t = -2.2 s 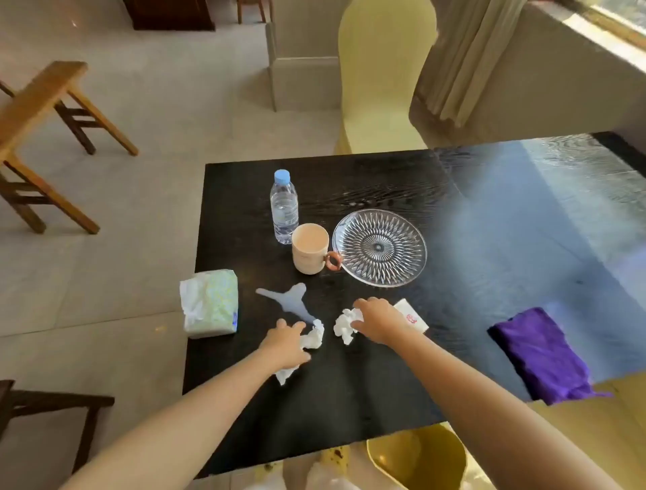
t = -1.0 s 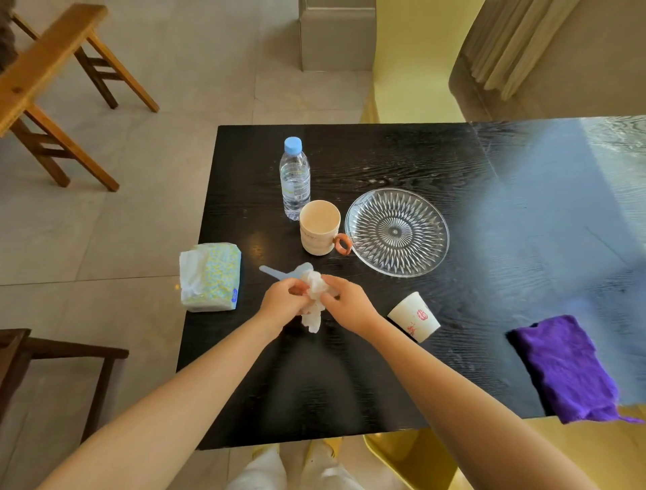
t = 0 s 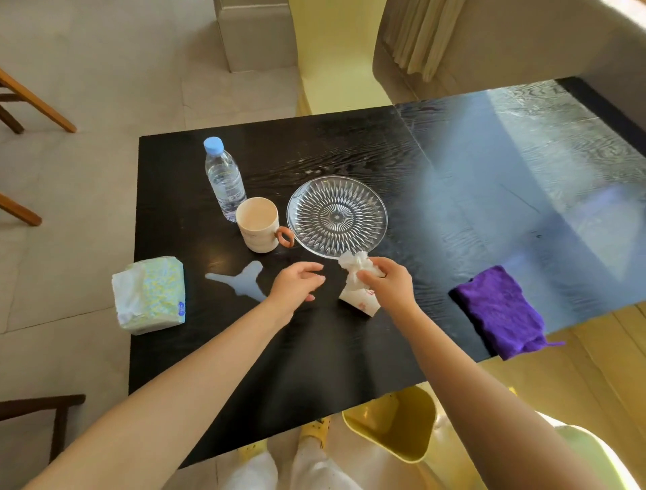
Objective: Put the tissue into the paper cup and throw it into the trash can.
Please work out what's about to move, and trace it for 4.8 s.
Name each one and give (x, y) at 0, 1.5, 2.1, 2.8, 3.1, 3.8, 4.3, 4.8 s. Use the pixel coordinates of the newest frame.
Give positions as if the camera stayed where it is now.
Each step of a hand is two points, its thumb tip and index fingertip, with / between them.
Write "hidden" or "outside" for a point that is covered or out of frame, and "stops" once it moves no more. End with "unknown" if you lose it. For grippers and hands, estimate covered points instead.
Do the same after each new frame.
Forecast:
crumpled white tissue: (356, 273) (339, 297) (336, 298) hidden hidden hidden hidden hidden
white paper cup with red logo: (360, 297) (341, 298) (340, 297) (352, 309) (378, 337) (434, 413) (397, 405) (361, 404)
left hand: (322, 277)/(323, 266) (340, 312)/(328, 278) (340, 308)/(330, 282) (346, 312)/(348, 300) (371, 336)/(375, 328) (408, 369)/(408, 340) stops
right hand: (361, 274)/(361, 263) (337, 311)/(339, 295) (349, 320)/(340, 294) (374, 324)/(380, 285) (387, 342)/(390, 333) (459, 431)/(459, 441) (423, 426)/(435, 423) (419, 422)/(431, 407)

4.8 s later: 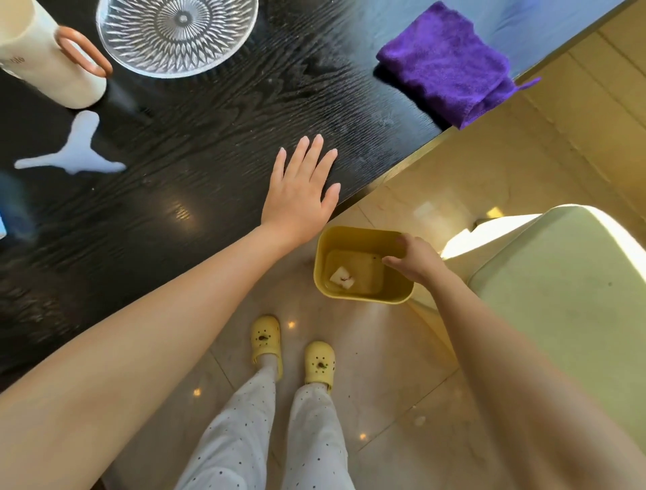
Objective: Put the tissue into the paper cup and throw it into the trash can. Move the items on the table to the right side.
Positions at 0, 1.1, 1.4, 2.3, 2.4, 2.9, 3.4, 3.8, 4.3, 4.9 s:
green and white tissue pack: outside outside outside outside outside outside (22, 88) (167, 31) outside outside
beige mug with brown handle: (48, 55) (48, 55) (48, 55) (52, 50) (41, 35) outside outside outside outside outside
left hand: (333, 183)/(328, 149) (20, 174)/(50, 172) outside outside outside outside (42, 102)/outside (195, 52)/(121, 4) outside outside
right hand: (382, 255)/(396, 237) (157, 98)/(181, 86) (73, 63)/(105, 59) (55, 37)/(78, 59) (49, 25)/(64, 48) outside/(54, 1) outside outside outside outside

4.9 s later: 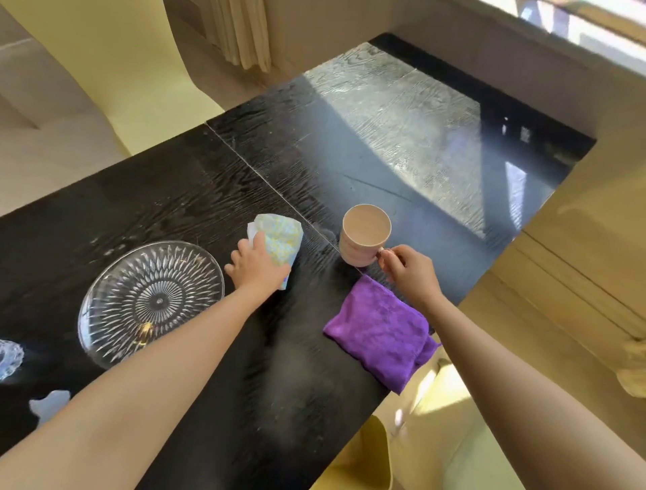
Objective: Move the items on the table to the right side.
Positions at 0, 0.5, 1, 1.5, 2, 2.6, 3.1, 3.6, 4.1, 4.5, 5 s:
green and white tissue pack: (275, 245) (256, 229) (256, 231) (251, 234) stops
beige mug with brown handle: (364, 235) (316, 230) stops
clear water bottle with blue cap: (8, 359) (8, 359) (8, 359) (8, 359) (8, 359) outside outside (121, 289) (254, 285) (290, 267) (287, 274)
clear patterned glass plate: (154, 302) (154, 302) (154, 302) (154, 302) (154, 302) (160, 303) (152, 309) (263, 339) (368, 323) (413, 291) (406, 264)
left hand: (286, 267)/(259, 235) (274, 244)/(240, 222) (267, 247)/(240, 219) (214, 286)/(205, 270) outside outside outside (118, 294)/(74, 263) (266, 293)/(234, 253) (312, 272)/(278, 240) (355, 325)/(328, 307)
right hand: (384, 251)/(383, 268) (334, 240)/(338, 256) (330, 243)/(343, 244) (308, 294)/(322, 288) (161, 331)/(166, 333) (203, 317)/(226, 304) (202, 318)/(195, 320) (320, 351)/(314, 355) (426, 351)/(421, 353) (461, 324)/(459, 328) (446, 294)/(447, 304)

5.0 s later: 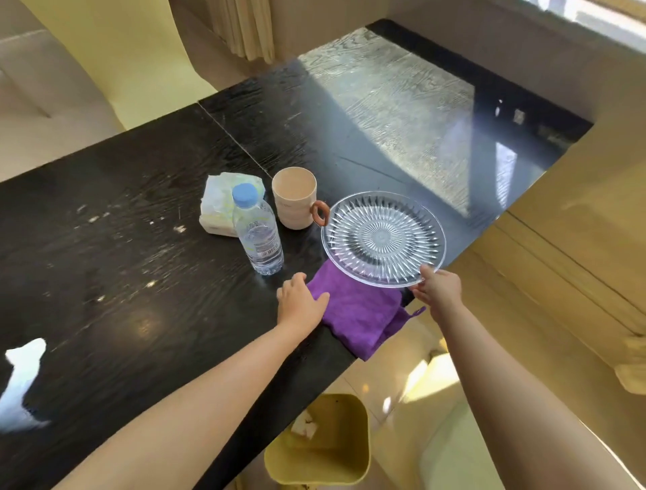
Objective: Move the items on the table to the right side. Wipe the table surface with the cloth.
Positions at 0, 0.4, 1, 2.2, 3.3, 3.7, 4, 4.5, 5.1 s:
purple cloth: (358, 308) (339, 326) (245, 353) outside outside outside outside outside outside
left hand: (326, 293)/(302, 276) (309, 328)/(304, 323) (229, 351)/(235, 309) outside outside outside outside outside outside
right hand: (420, 266)/(420, 275) (406, 271)/(403, 278) (264, 288)/(255, 291) outside (7, 379)/(3, 343) outside outside outside outside

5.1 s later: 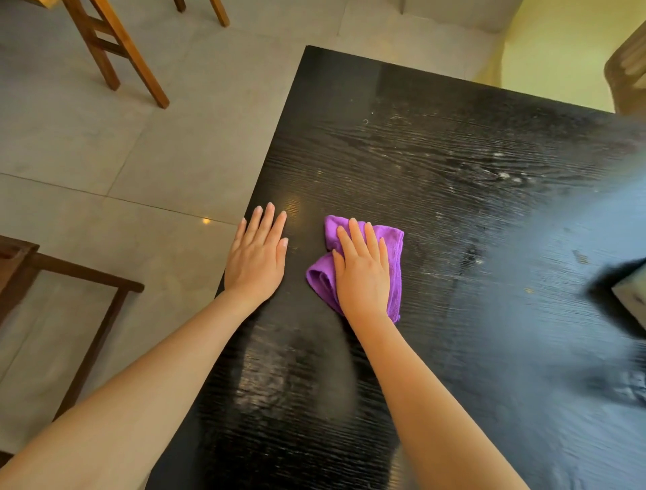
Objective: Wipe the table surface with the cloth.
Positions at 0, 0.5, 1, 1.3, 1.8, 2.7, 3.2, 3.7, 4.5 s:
purple cloth: (357, 268) (420, 298) (408, 278) (371, 321) (398, 246) (351, 353) (397, 281) (383, 336) (456, 334)
left hand: (282, 237)/(277, 209) (284, 238)/(279, 210) (286, 238)/(279, 212) (286, 238)/(279, 212) (284, 239)/(279, 212) (285, 240)/(280, 212) (285, 239)/(280, 212) (285, 238)/(281, 211) (450, 299)/(474, 291)
right hand: (338, 249)/(341, 228) (444, 271)/(438, 254) (380, 255)/(388, 234) (347, 329)/(343, 297) (390, 220)/(398, 219) (328, 357)/(335, 348) (382, 269)/(391, 264) (395, 306)/(388, 310) (477, 318)/(464, 289)

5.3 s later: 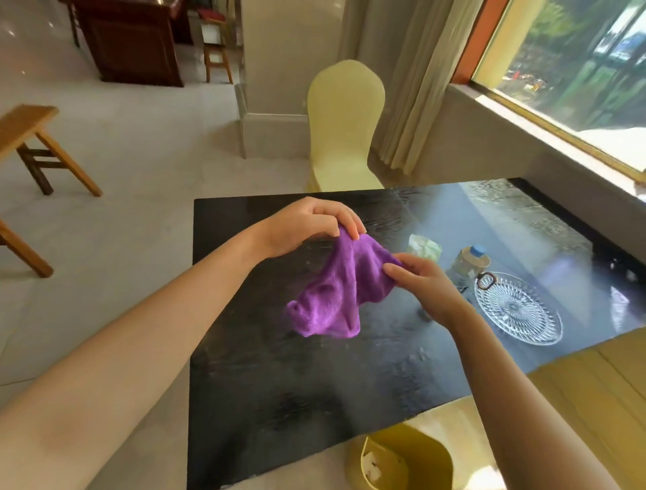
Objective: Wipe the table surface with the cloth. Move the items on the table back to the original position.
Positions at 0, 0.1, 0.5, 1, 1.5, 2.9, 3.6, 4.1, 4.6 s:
clear water bottle with blue cap: (463, 271) (463, 271) (463, 271) (463, 271) (463, 271) (463, 271) (457, 273) (419, 271) (322, 291)
clear patterned glass plate: (518, 308) (518, 308) (518, 308) (518, 308) (518, 308) (519, 306) (533, 306) (534, 323) (427, 303)
purple cloth: (343, 285) (362, 285) (484, 309) (544, 349) (523, 333) (495, 353) stops
left hand: (341, 232)/(355, 242) (369, 234)/(374, 245) (466, 275)/(482, 250) (529, 323)/(532, 321) (505, 322)/(509, 321) (463, 292)/(432, 270) (476, 277)/(457, 252) (439, 271)/(417, 249) (340, 285)/(313, 267)
right hand: (383, 268)/(375, 268) (407, 269)/(399, 268) (526, 294)/(519, 290) (588, 343)/(581, 338) (555, 350)/(555, 348) (535, 338)/(529, 349) (550, 341)/(555, 337) (554, 360)/(559, 356) (460, 334)/(460, 329)

